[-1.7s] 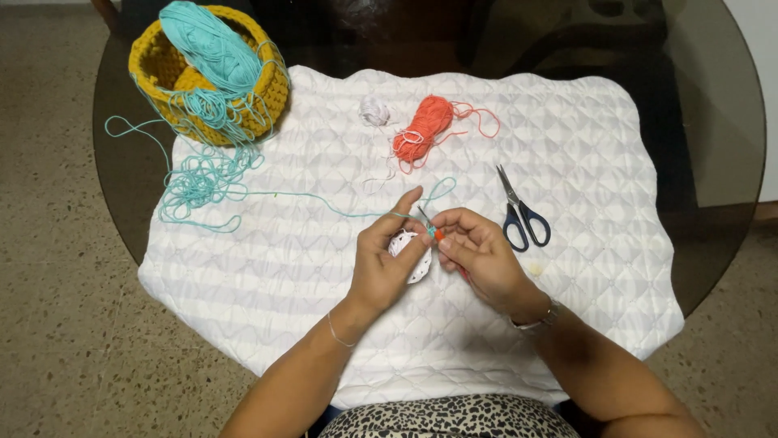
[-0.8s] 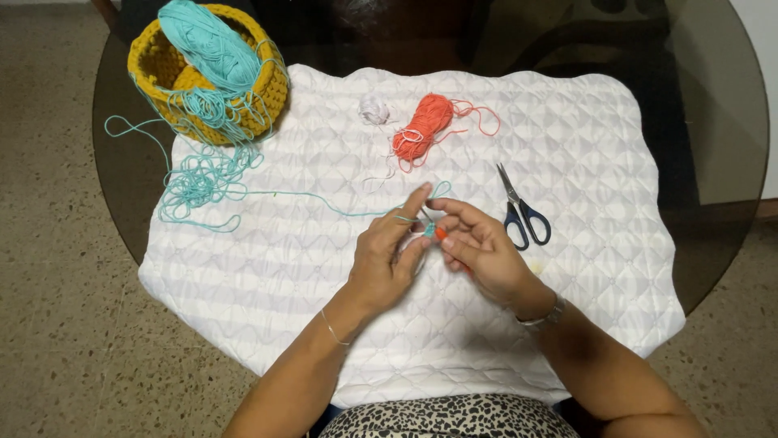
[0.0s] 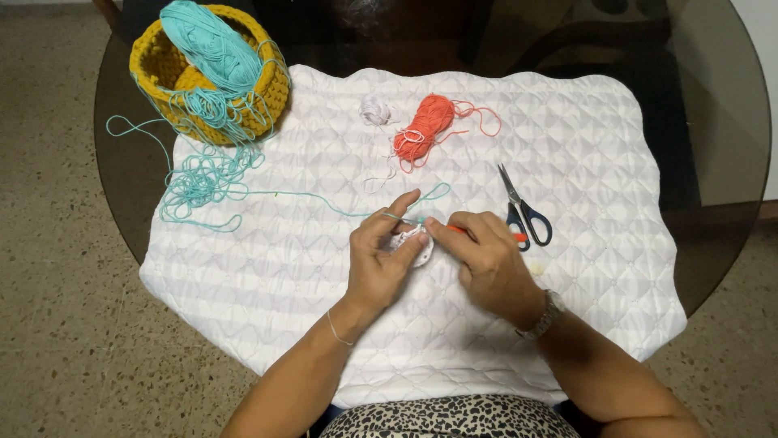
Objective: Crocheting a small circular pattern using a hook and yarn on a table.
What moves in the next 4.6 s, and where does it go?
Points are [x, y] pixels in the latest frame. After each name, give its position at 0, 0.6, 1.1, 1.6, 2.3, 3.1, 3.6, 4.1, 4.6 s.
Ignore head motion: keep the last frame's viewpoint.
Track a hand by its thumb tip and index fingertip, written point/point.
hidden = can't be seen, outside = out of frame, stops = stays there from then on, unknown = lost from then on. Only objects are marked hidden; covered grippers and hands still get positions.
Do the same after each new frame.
orange-handled crochet hook: [457, 229] [467, 224] [446, 242] [464, 223] [438, 240] [446, 250] [454, 231] [458, 231] [464, 243]
small round crochet piece: [415, 247] [405, 243] [414, 254] [405, 254] [407, 257] [415, 261] [428, 257] stops
left hand: [427, 236]/[417, 231] [412, 229]/[415, 203] [434, 237]/[436, 219] [419, 235]/[413, 197] [424, 239]/[423, 207] [430, 247]/[431, 192] [430, 240]/[425, 190] [435, 252]/[430, 201] [439, 254]/[447, 238]
right hand: [461, 235]/[427, 225] [468, 225]/[431, 228] [449, 233]/[418, 226] [485, 229]/[444, 219] [438, 248]/[428, 228] [445, 243]/[427, 241] [447, 235]/[444, 214] [447, 238]/[448, 216] [451, 246]/[452, 237]

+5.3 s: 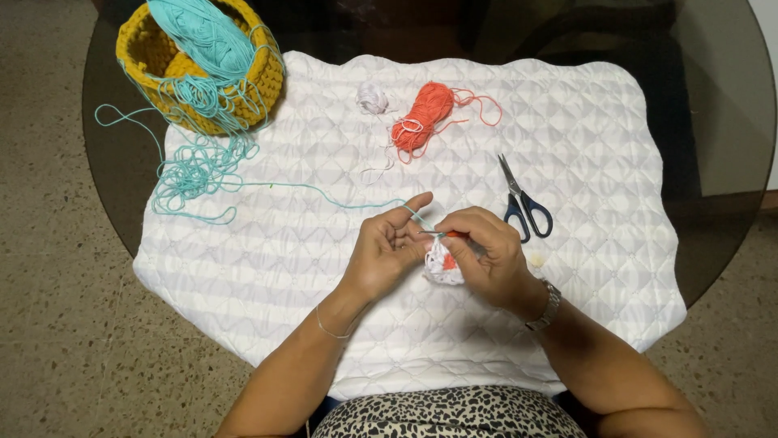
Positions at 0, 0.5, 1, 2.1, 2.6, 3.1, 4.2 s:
orange-handled crochet hook: [453, 235] [458, 230] [453, 227] [463, 222] [460, 221] [446, 232] [453, 240]
small round crochet piece: [445, 260] [431, 252] [425, 256] [429, 240] [410, 241] [432, 252] [427, 258]
left hand: [435, 246]/[429, 196] [422, 229]/[423, 187] [422, 232]/[418, 185] [424, 227]/[406, 181] [407, 220]/[416, 193] [430, 233]/[436, 194] [432, 231]/[415, 181]
right hand: [441, 234]/[436, 229] [437, 232]/[432, 220] [441, 233]/[435, 212] [443, 229]/[424, 227] [457, 226]/[422, 216] [443, 232]/[429, 226] [437, 250]/[435, 235]

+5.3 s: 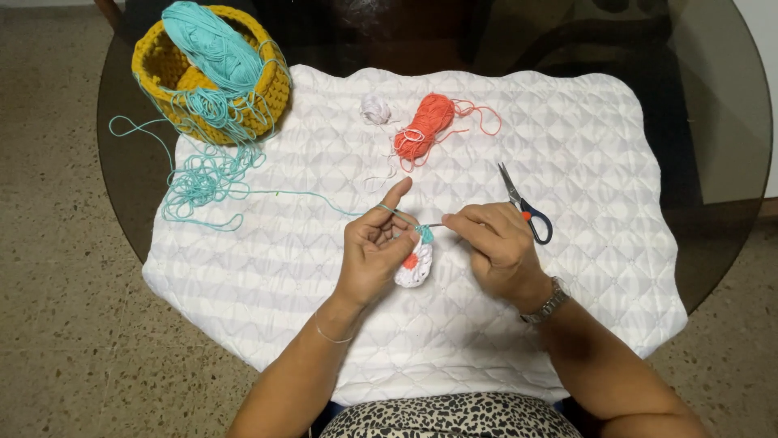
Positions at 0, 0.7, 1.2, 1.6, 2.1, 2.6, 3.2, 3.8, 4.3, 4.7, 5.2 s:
orange-handled crochet hook: [462, 223] [439, 237] [443, 240] [445, 243] [467, 228] [444, 239] [464, 230] [461, 226] [452, 236] [443, 234] [458, 230]
small round crochet piece: [413, 259] [417, 258] [431, 261] [428, 267] [407, 268] [418, 250] [414, 246] [417, 238] [417, 254] [421, 256] [407, 264]
left hand: [418, 233]/[405, 182] [425, 239]/[412, 189] [434, 251]/[424, 192] [436, 247]/[423, 202] [423, 250]/[419, 199] [436, 248]/[442, 221] [419, 237]/[424, 220] [414, 228]/[425, 194] [424, 238]/[425, 199] [428, 237]/[426, 212] [419, 245]/[421, 201]
right hand: [480, 222]/[443, 222] [438, 245]/[430, 226] [447, 236]/[430, 228] [442, 240]/[426, 230] [481, 225]/[452, 229] [438, 245]/[424, 228] [458, 238]/[434, 232] [460, 231]/[423, 223] [455, 233]/[430, 222] [440, 239]/[428, 223] [464, 222]/[443, 227]

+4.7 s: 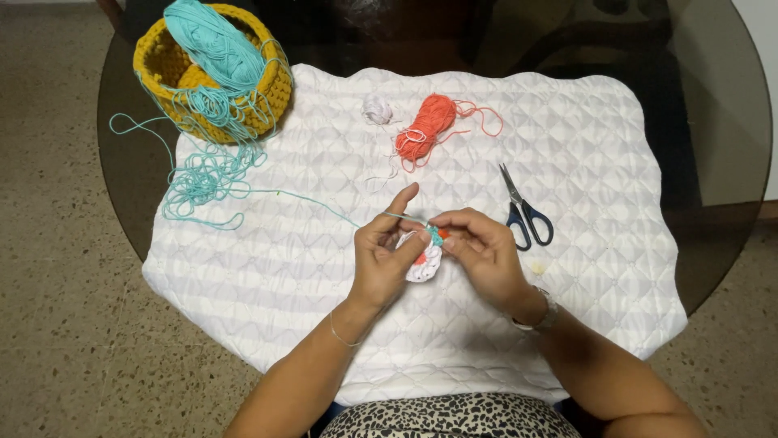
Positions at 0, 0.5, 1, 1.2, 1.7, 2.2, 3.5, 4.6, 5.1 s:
orange-handled crochet hook: [444, 234] [459, 230] [445, 235] [465, 224] [444, 249] [467, 232] [445, 230] [465, 221] [443, 231]
small round crochet piece: [422, 255] [408, 263] [421, 263] [414, 267] [413, 274] [415, 259] [408, 242] [408, 255] [419, 245]
left hand: [429, 236]/[427, 211] [420, 244]/[422, 200] [429, 242]/[410, 181] [422, 244]/[416, 189] [431, 260]/[437, 204] [421, 242]/[432, 212] [416, 231]/[417, 191] [422, 240]/[421, 192] [428, 235]/[428, 192]
right hand: [441, 239]/[429, 222] [466, 221]/[445, 227] [441, 237]/[436, 225] [483, 225]/[448, 225] [440, 252]/[425, 232] [478, 238]/[441, 242] [461, 230]/[432, 226] [485, 218]/[448, 222] [441, 229]/[425, 222]

